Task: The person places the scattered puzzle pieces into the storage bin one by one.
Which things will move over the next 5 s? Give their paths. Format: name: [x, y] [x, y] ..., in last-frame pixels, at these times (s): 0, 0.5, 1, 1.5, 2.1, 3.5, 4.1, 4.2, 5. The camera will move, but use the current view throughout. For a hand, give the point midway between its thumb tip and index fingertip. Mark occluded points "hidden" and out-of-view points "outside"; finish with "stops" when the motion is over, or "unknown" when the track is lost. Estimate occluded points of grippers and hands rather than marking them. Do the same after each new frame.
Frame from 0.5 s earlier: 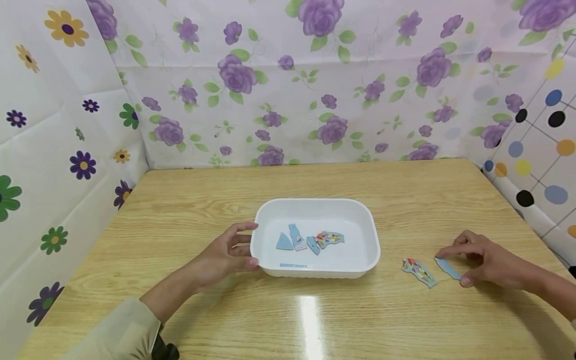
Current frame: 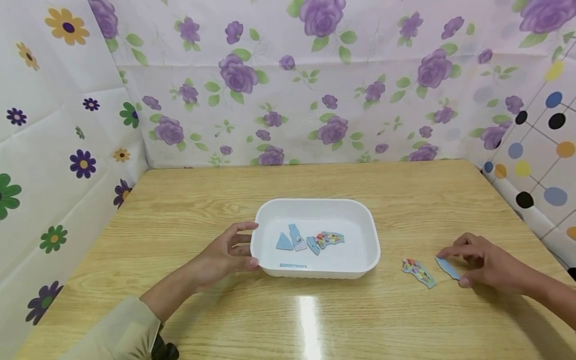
light blue puzzle piece: [448, 269] [446, 247] [437, 228] [414, 217] [369, 218] [318, 264] stops
right hand: [439, 265] [437, 244] [428, 225] [406, 215] [362, 218] [321, 245] [339, 229] [344, 228] [387, 230]

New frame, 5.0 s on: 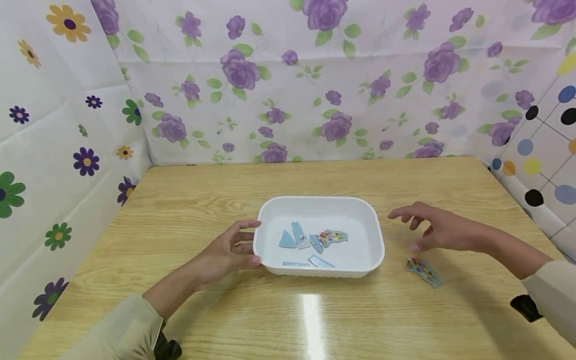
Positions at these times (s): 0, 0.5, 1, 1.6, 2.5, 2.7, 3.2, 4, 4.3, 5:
multicolored patterned puzzle piece: [425, 272] [425, 272] [423, 271] [423, 271] [421, 240] [417, 234] [393, 222] [350, 238] [346, 244] [342, 255]
right hand: [392, 229] [414, 254] [414, 267] [415, 268] [413, 238] [411, 231] [385, 221] [346, 238] [342, 244] [352, 225]

